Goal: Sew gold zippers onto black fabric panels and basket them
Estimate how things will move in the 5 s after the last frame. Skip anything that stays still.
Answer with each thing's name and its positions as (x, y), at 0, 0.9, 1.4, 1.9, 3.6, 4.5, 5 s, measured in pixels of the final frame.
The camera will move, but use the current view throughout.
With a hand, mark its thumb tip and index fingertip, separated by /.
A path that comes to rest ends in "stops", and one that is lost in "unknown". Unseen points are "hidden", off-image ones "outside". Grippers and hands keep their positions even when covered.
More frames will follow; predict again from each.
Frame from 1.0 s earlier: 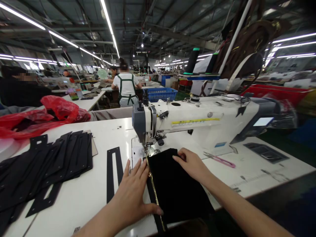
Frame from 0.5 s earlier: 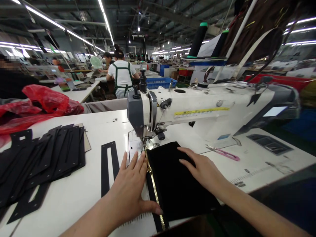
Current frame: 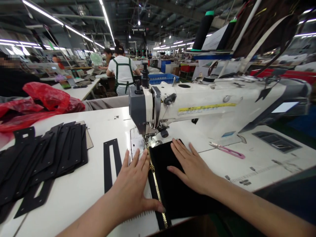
black fabric panel with gold zipper: (176, 185) (177, 176) (166, 168) (171, 170) (181, 158) (177, 161) (176, 150)
black slotted zipper trim strip: (113, 166) (113, 166) (118, 173) (123, 180) (151, 170) (153, 175) (153, 165)
left hand: (166, 212)/(152, 158) (150, 193)/(156, 190) unknown
right hand: (165, 168)/(167, 145) (163, 219)/(156, 169) (159, 169)/(148, 156) (161, 173)/(150, 157) (160, 173)/(155, 154) (163, 174)/(149, 158) (162, 161)/(149, 147)

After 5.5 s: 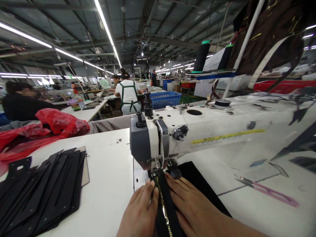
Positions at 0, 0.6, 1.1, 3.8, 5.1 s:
black fabric panel with gold zipper: (193, 184) (195, 186) (194, 188) (195, 191) (194, 209)
black slotted zipper trim strip: (164, 208) (167, 213) (165, 213) (163, 200) (167, 207)
left hand: (152, 204)/(160, 190) (150, 204)/(161, 189) (151, 201)/(161, 189) (155, 198)/(163, 188) (153, 201)/(161, 193)

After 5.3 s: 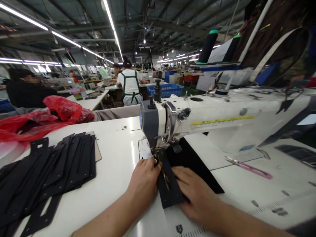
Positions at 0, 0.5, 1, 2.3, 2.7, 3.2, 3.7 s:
black fabric panel with gold zipper: (189, 165) (190, 166) (188, 159) (184, 151) (183, 147) stops
black slotted zipper trim strip: (167, 178) (165, 174) (164, 167) (160, 158) (159, 155) (158, 156) (157, 156)
left hand: (156, 172)/(163, 165) (164, 184)/(166, 179) (162, 171)/(162, 169) (157, 167)/(160, 166) (153, 163)/(158, 161) stops
right hand: (172, 187)/(163, 179) (175, 202)/(164, 202) (167, 184)/(164, 188) (168, 172)/(161, 171) (166, 163)/(158, 164) (166, 156)/(159, 156) (164, 157)/(159, 158)

